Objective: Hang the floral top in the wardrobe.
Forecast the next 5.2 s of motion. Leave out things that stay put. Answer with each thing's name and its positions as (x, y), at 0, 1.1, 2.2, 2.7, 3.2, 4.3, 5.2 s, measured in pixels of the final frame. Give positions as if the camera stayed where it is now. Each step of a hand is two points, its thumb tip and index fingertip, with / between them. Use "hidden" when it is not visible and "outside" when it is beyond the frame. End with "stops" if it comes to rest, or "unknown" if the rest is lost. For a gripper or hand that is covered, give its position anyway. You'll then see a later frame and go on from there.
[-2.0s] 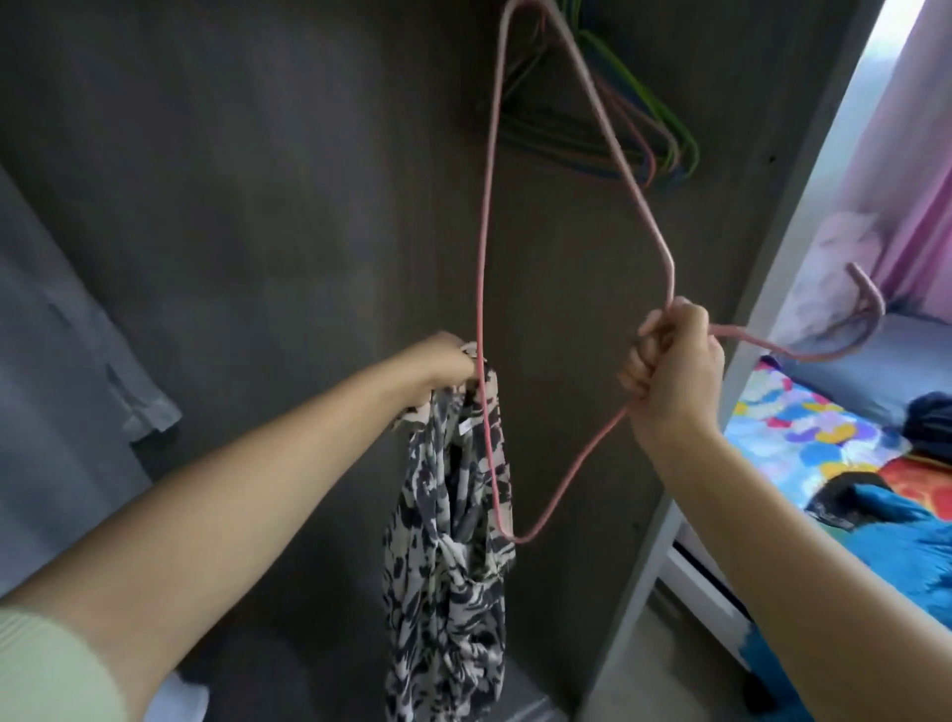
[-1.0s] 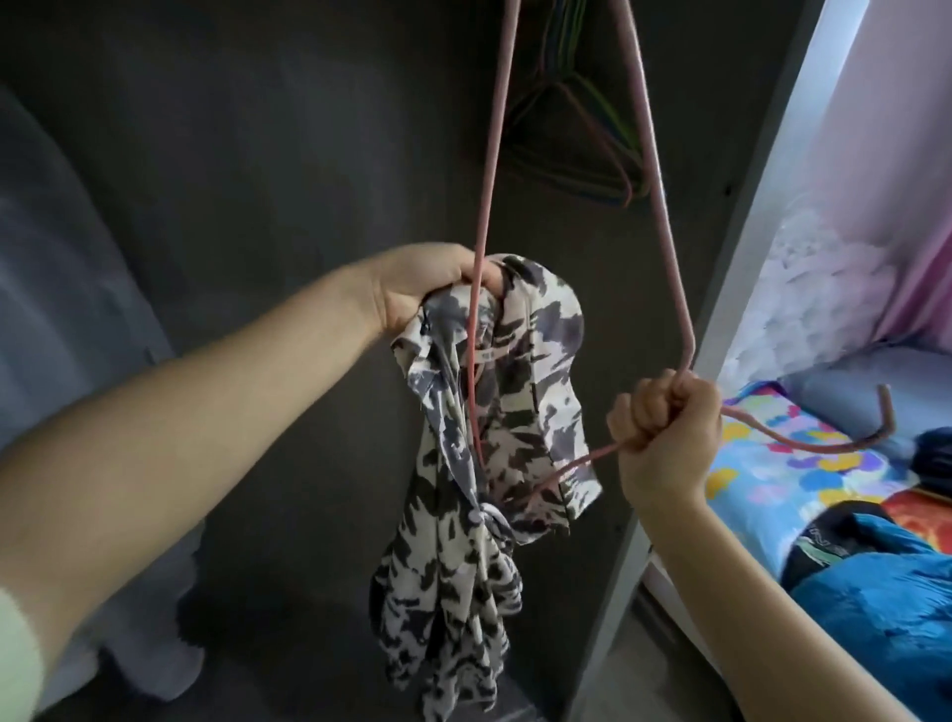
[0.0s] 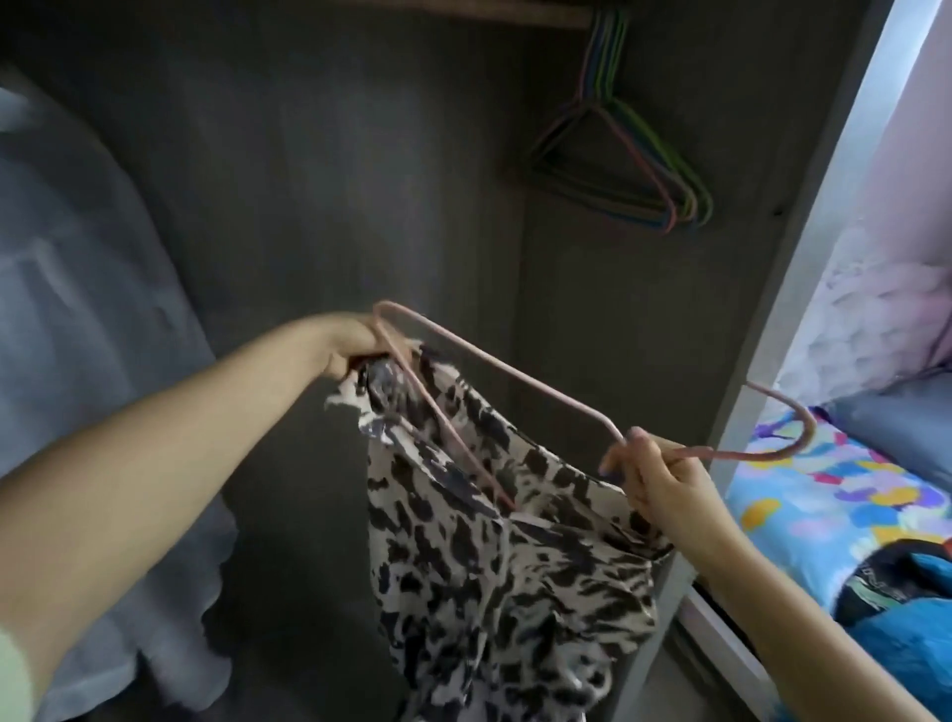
black and white floral top: (498, 566) (611, 633) (556, 605) (534, 583) (608, 534) (584, 571) (444, 496)
pink hanger: (558, 432) (643, 479) (650, 490) (632, 441) (660, 341) (637, 387) (353, 285)
left hand: (406, 368)/(424, 368) (525, 444)/(536, 419) (521, 453)/(522, 447) (506, 433)/(504, 434) (421, 353)/(434, 348) (373, 369)/(375, 392) (345, 297)/(351, 305)
right hand: (628, 422)/(600, 475) (619, 439)/(643, 492) (658, 522)/(683, 545) (668, 482)/(686, 496) (756, 380)/(761, 384) (733, 422)/(762, 446) (451, 304)/(435, 336)

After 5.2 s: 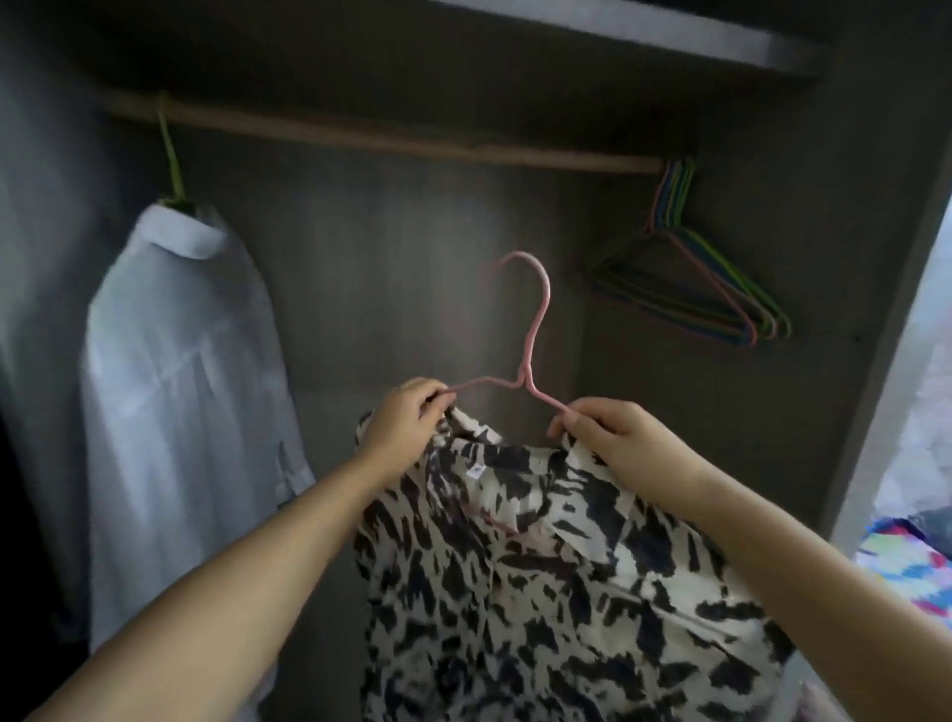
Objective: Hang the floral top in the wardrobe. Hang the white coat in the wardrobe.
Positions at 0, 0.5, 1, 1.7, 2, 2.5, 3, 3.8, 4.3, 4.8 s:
black and white floral top: (550, 595) (424, 385) (312, 407) (270, 454) stops
pink hanger: (521, 409) (335, 201) (268, 204) stops
left hand: (450, 392)/(453, 399) (313, 231)/(325, 230) (255, 315)/(277, 323) (459, 319)/(459, 317) (645, 544)/(641, 527) outside unknown
right hand: (563, 411)/(547, 439) (338, 176)/(331, 203) (266, 216)/(260, 241) (529, 344)/(540, 351) (706, 561)/(719, 557) outside unknown

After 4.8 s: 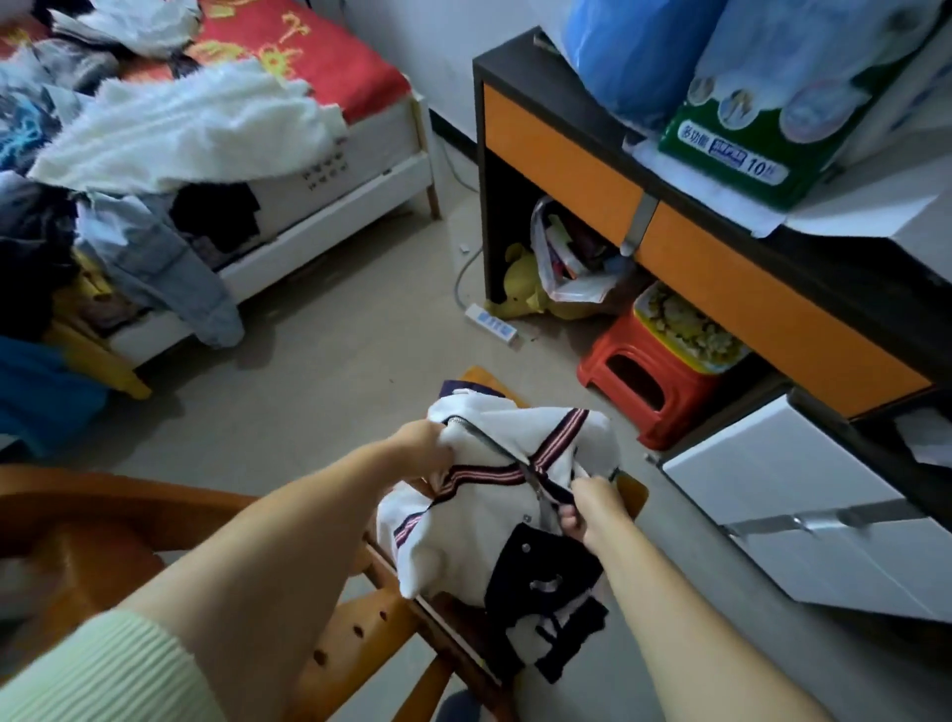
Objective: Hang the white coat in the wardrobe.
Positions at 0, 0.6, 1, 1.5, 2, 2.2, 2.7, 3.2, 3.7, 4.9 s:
white coat with navy collar: (498, 514) (338, 242) outside outside outside outside outside outside outside outside
left hand: (442, 453)/(449, 457) outside outside outside outside outside unknown
right hand: (577, 490)/(561, 468) outside unknown

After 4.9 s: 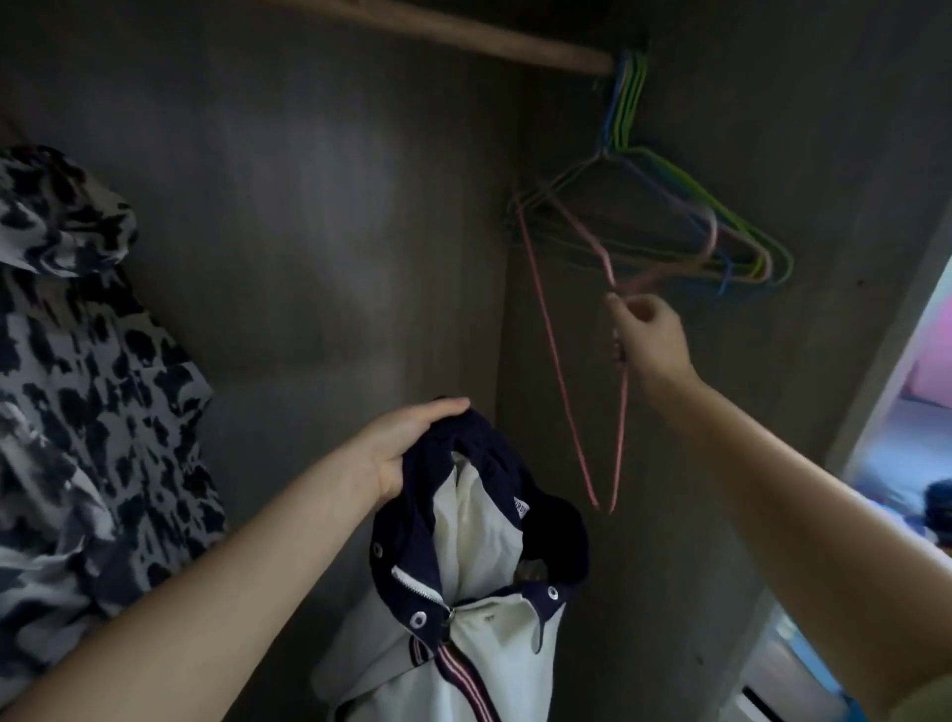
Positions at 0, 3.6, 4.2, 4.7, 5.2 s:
white coat with navy collar: (461, 603) hidden outside outside outside
pink hanger: (592, 320) hidden outside outside outside

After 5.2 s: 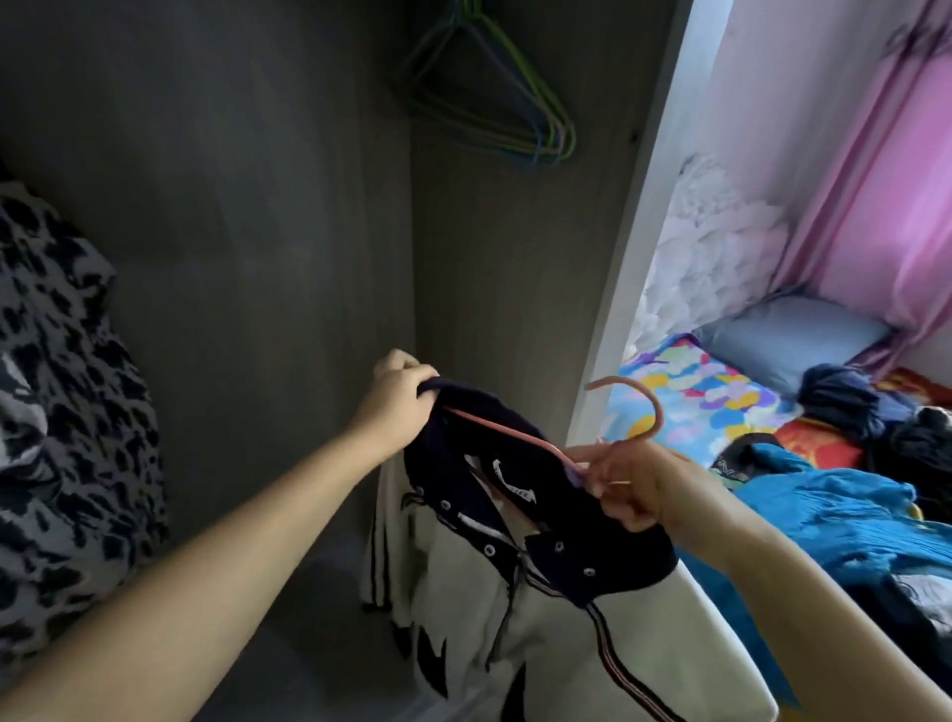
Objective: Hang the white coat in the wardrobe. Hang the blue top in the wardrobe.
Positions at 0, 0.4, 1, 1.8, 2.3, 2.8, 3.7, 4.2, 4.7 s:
black and white floral top: (71, 417) (71, 417) (71, 417) (71, 417) outside outside hidden hidden hidden
white coat with navy collar: (543, 588) (543, 583) (571, 583) (309, 342) (98, 229) outside outside stops
pink hanger: (565, 476) (570, 453) (543, 418) (72, 97) outside outside outside hidden hidden
left hand: (431, 388)/(436, 386) (460, 424)/(469, 425) (489, 414)/(478, 422) (55, 162)/(39, 112) outside outside (295, 242)/(291, 229) (645, 561)/(646, 548) (874, 677)/(868, 659)
right hand: (583, 476)/(576, 489) (548, 423)/(554, 453) (516, 380)/(533, 417) (167, 131)/(138, 146) outside outside (357, 253)/(371, 236) (711, 574)/(704, 564) outside

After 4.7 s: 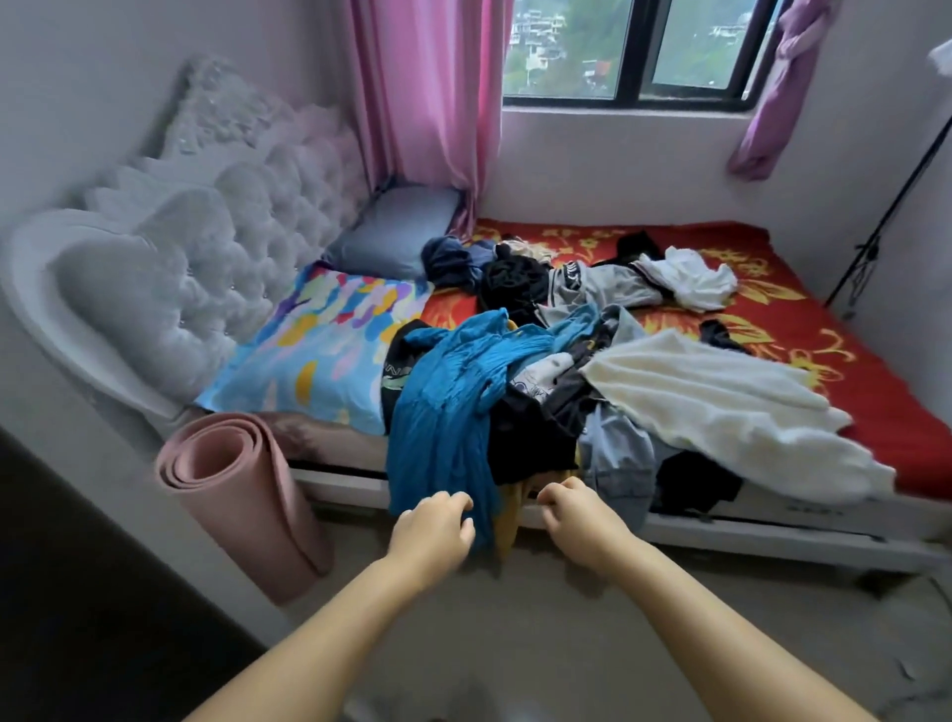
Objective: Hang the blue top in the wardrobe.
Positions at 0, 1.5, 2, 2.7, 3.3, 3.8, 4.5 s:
blue top: (446, 417) (487, 338) (495, 332) (472, 309) (441, 366) (398, 491) outside
left hand: (470, 509)/(470, 493) (503, 330)/(491, 325) (480, 319)/(474, 324) (430, 334)/(438, 331) (326, 360)/(335, 364) (10, 661)/(35, 620) unknown
right hand: (541, 502)/(537, 499) (538, 339)/(546, 336) (545, 336)/(541, 338) (504, 273)/(489, 266) (421, 260)/(414, 254) (355, 315)/(372, 328) outside

